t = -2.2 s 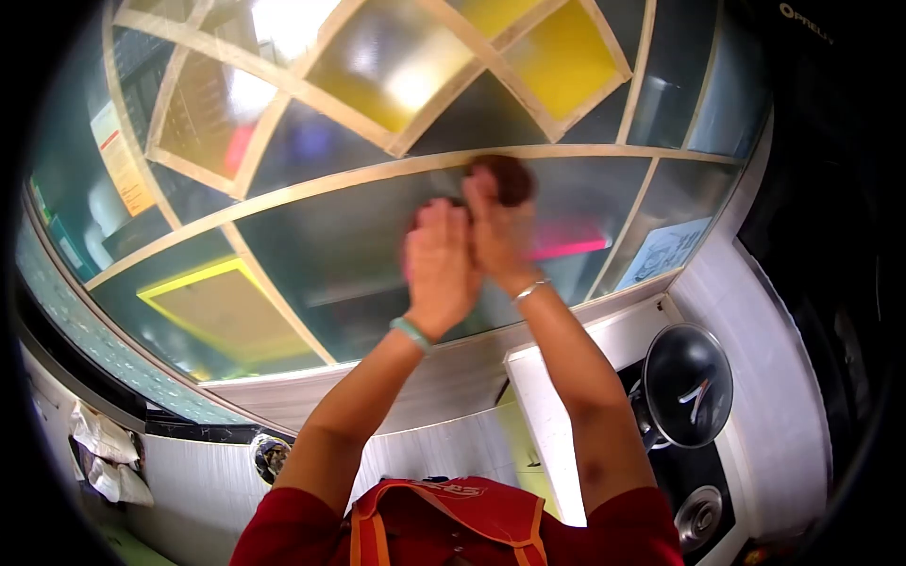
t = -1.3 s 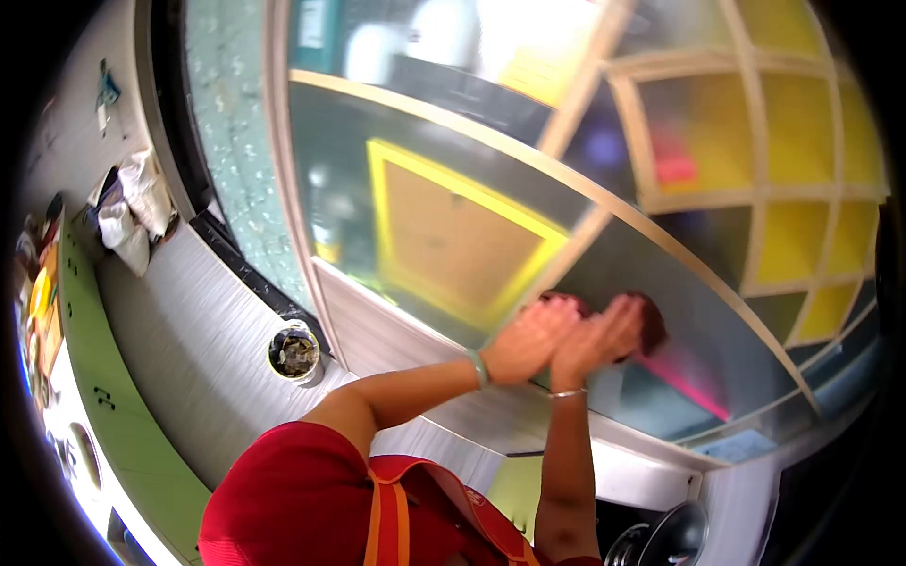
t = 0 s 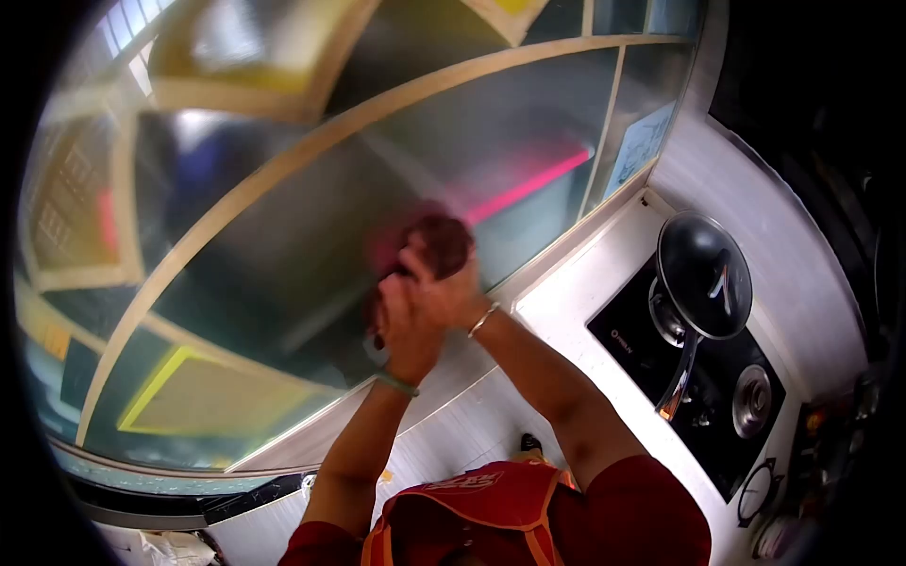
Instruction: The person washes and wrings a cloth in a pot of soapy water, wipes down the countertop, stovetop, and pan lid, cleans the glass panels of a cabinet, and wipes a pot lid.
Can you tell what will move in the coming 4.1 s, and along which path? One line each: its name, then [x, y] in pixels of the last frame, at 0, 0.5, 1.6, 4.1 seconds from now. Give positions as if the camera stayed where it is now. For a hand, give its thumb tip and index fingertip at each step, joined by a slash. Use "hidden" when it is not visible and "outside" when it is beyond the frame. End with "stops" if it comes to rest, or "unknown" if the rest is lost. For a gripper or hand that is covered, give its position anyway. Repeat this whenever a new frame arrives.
dark brown cloth: [432, 255] [602, 191] [233, 420] [382, 373]
left hand: [433, 304]/[411, 274] [596, 218]/[606, 190] [252, 437]/[223, 430] [381, 388]/[381, 360]
right hand: [402, 286]/[398, 256] [598, 188]/[613, 173] [230, 439]/[215, 426] [400, 364]/[413, 349]

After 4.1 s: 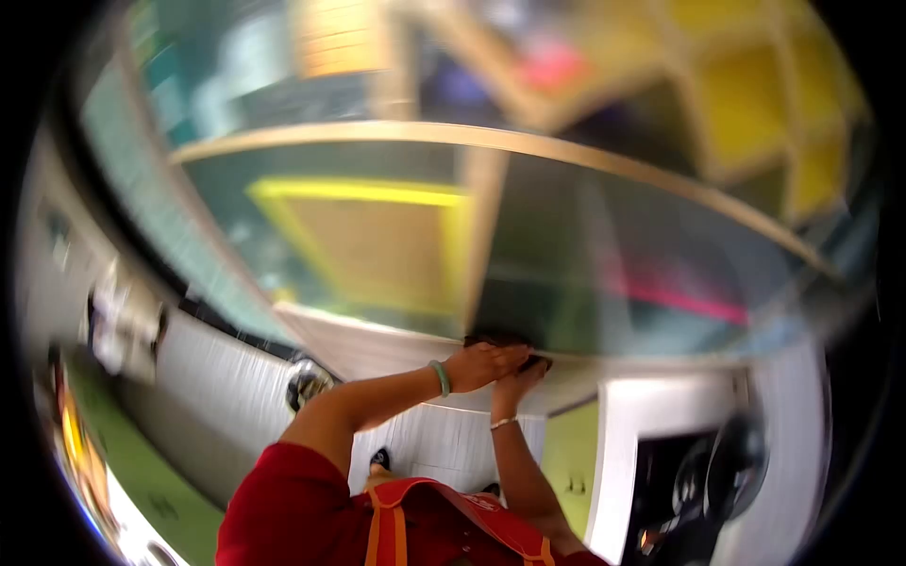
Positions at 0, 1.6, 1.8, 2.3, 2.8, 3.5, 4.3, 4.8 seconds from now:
dark brown cloth: [504, 350] [367, 350] [435, 444] outside outside hidden outside outside
left hand: [500, 359]/[520, 340] [361, 368]/[368, 362] [430, 438]/[439, 432] outside outside outside outside outside
right hand: [518, 354]/[535, 352] [353, 362]/[355, 358] [444, 434]/[447, 425] outside outside unknown

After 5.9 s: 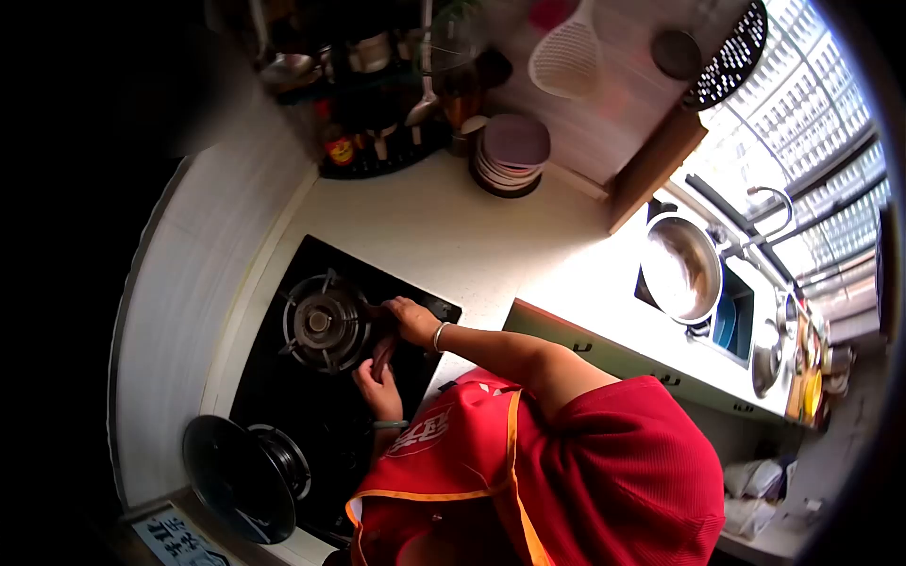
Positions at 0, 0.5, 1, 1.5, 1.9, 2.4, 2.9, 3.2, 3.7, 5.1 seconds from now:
dark brown cloth: [384, 340] [500, 286] [567, 267] [622, 304] [555, 255] [574, 204] [581, 280] [573, 264] [573, 269] [626, 226]
left hand: [383, 367]/[368, 359] [478, 312]/[474, 295] [556, 301]/[548, 272] [600, 314]/[607, 302] [538, 267]/[535, 245] [562, 212]/[570, 194] [555, 290]/[556, 267] [547, 261]/[547, 246] [542, 265]/[547, 247] [644, 245]/[635, 224]
right hand: [397, 321]/[384, 302] [510, 278]/[514, 253] [565, 278]/[566, 261] [616, 306]/[616, 300] [549, 270]/[542, 254] [577, 218]/[577, 201] [581, 296]/[571, 281] [574, 271]/[565, 257] [572, 275]/[564, 260] [613, 255]/[618, 242]

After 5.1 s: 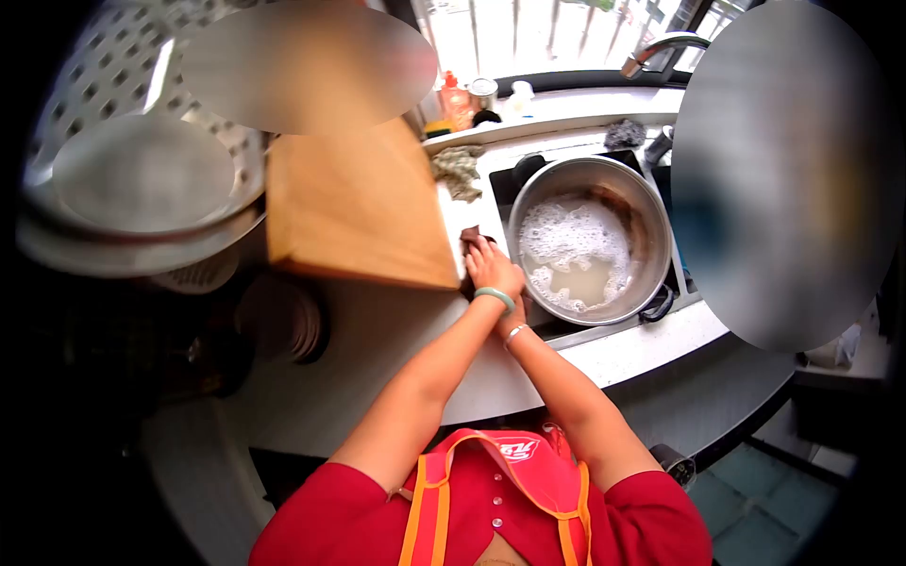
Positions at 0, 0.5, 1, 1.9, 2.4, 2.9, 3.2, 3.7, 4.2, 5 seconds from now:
dark brown cloth: [477, 252] [466, 193] [502, 312] [711, 317] [752, 283] [800, 258] [817, 220] [788, 214] [795, 212] [819, 200]
large steel pot lid with knob: [774, 227] [774, 227] [774, 227] [774, 227] [774, 227] [774, 227] [774, 227] [773, 227] [775, 226] [797, 219]
left hand: [513, 264]/[486, 241] [481, 179]/[458, 172] [516, 309]/[491, 288] [702, 335]/[706, 309] [746, 303]/[745, 278] [793, 257]/[787, 240] [807, 231]/[804, 211] [762, 234]/[751, 220] [762, 206]/[756, 215] [799, 192]/[793, 194]
right hand: [484, 298]/[482, 274] [477, 191]/[463, 181] [490, 350]/[489, 323] [712, 339]/[708, 329] [754, 304]/[751, 294] [810, 254]/[807, 250] [828, 223]/[827, 215] [790, 228]/[789, 209] [800, 224]/[798, 210] [818, 217]/[815, 202]

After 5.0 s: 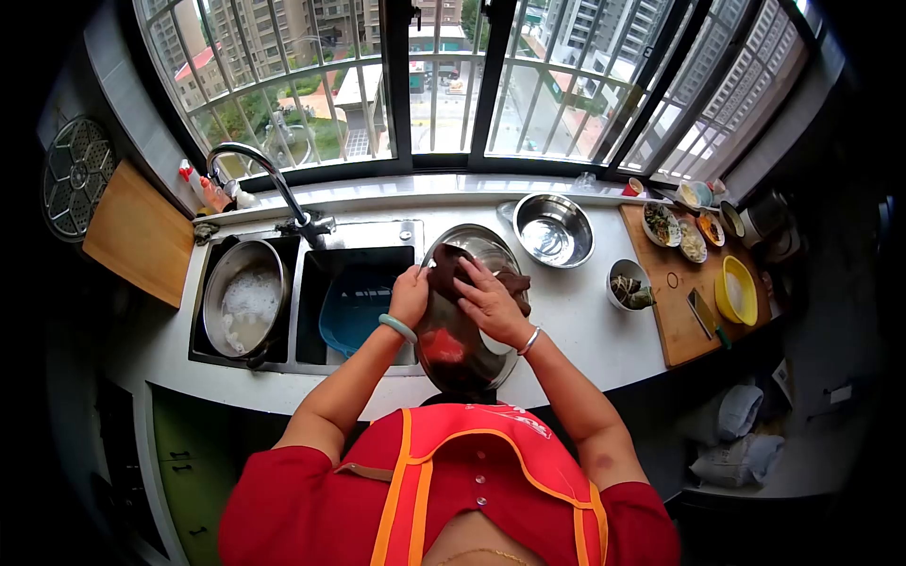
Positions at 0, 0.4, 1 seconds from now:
dark brown cloth: [474, 277] [482, 229] hidden
left hand: [427, 268]/[429, 272] [434, 285]/[431, 291] [426, 289]/[427, 274]
right hand: [461, 303]/[455, 280] [489, 231]/[488, 220] [530, 270]/[518, 272]

